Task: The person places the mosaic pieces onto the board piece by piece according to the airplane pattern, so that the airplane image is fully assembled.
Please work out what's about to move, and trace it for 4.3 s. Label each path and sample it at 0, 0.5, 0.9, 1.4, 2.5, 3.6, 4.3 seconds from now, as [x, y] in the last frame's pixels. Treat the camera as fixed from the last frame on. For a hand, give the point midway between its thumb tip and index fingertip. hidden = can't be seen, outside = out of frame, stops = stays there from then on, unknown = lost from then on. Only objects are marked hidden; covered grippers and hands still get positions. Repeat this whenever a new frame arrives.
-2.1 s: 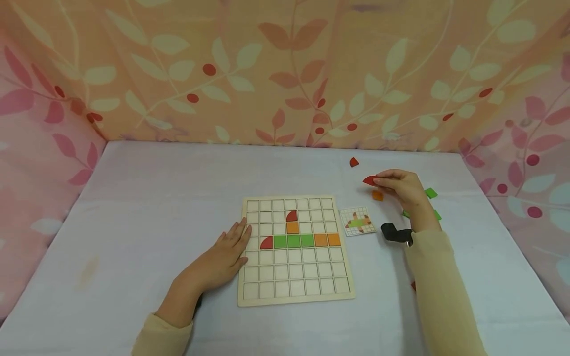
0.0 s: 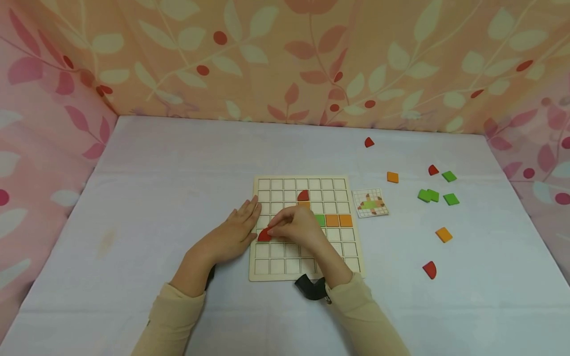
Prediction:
right hand: [267, 231] [265, 234] [269, 234] [293, 230] [372, 204] [427, 192] [434, 195]

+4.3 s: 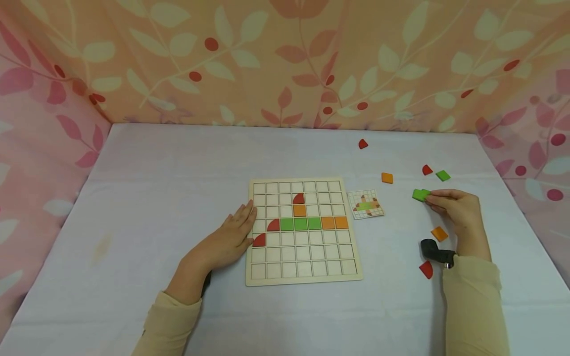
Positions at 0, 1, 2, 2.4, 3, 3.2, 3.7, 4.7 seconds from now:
green square tile: [419, 196] [420, 193] [381, 194] [353, 203] [316, 218] [305, 223] [287, 233] [274, 237]
right hand: [429, 194] [425, 193] [386, 194] [357, 203] [320, 217] [310, 222] [289, 230] [277, 236]

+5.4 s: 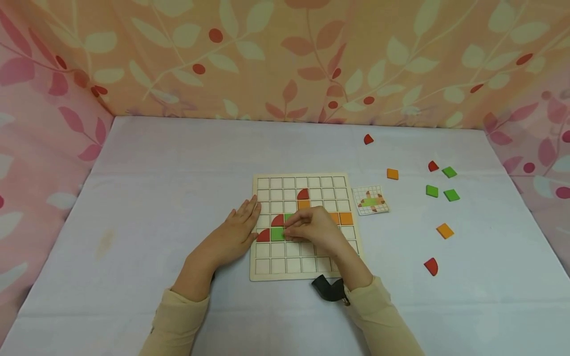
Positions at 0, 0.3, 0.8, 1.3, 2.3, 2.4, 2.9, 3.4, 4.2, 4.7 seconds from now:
green square tile: [432, 191] [432, 191] [432, 191] [432, 191] [432, 191] [432, 191] [434, 192] [432, 192] [428, 192] [420, 190]
right hand: [283, 231] [296, 227] [334, 212] [380, 198] [440, 191] [440, 191] [437, 189] [434, 191] [433, 191] [424, 188]

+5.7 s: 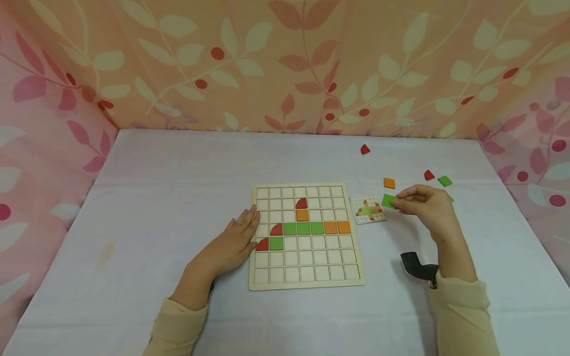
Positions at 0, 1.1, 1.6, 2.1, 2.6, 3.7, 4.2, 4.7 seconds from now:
green square tile: [388, 201] [340, 216] [318, 224] [303, 231] [296, 242] [290, 242] stops
right hand: [396, 200] [346, 215] [322, 222] [307, 232] [299, 240] [295, 245] [320, 238] [375, 217]

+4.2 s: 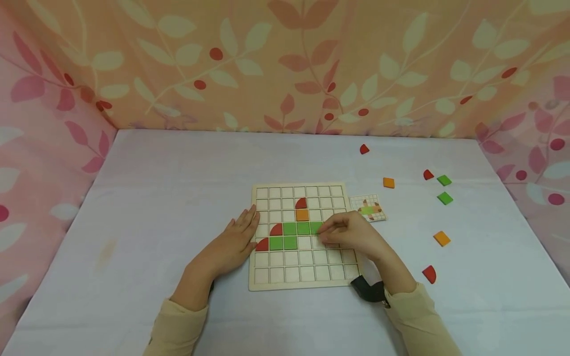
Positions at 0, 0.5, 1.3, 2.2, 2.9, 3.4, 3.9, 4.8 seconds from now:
green square tile: [444, 198] [444, 198] [444, 198] [444, 198] [444, 198] [446, 198] [440, 195] [428, 190]
right hand: [320, 238] [375, 216] [430, 210] [455, 210] [461, 207] [448, 198] unknown

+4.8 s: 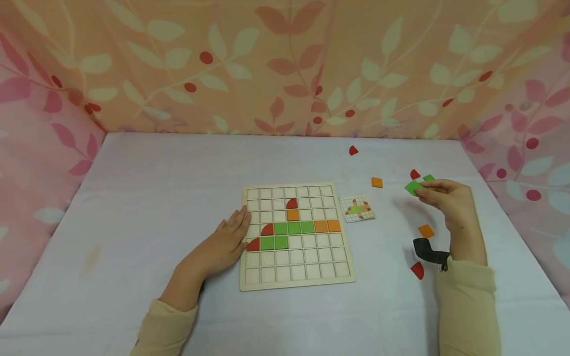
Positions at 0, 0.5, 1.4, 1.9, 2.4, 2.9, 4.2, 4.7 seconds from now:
green square tile: [413, 187] [390, 187] [351, 200] [318, 218] [305, 228] [298, 238] stops
right hand: [421, 186] [395, 186] [355, 200] [322, 218] [308, 228] [302, 235] stops

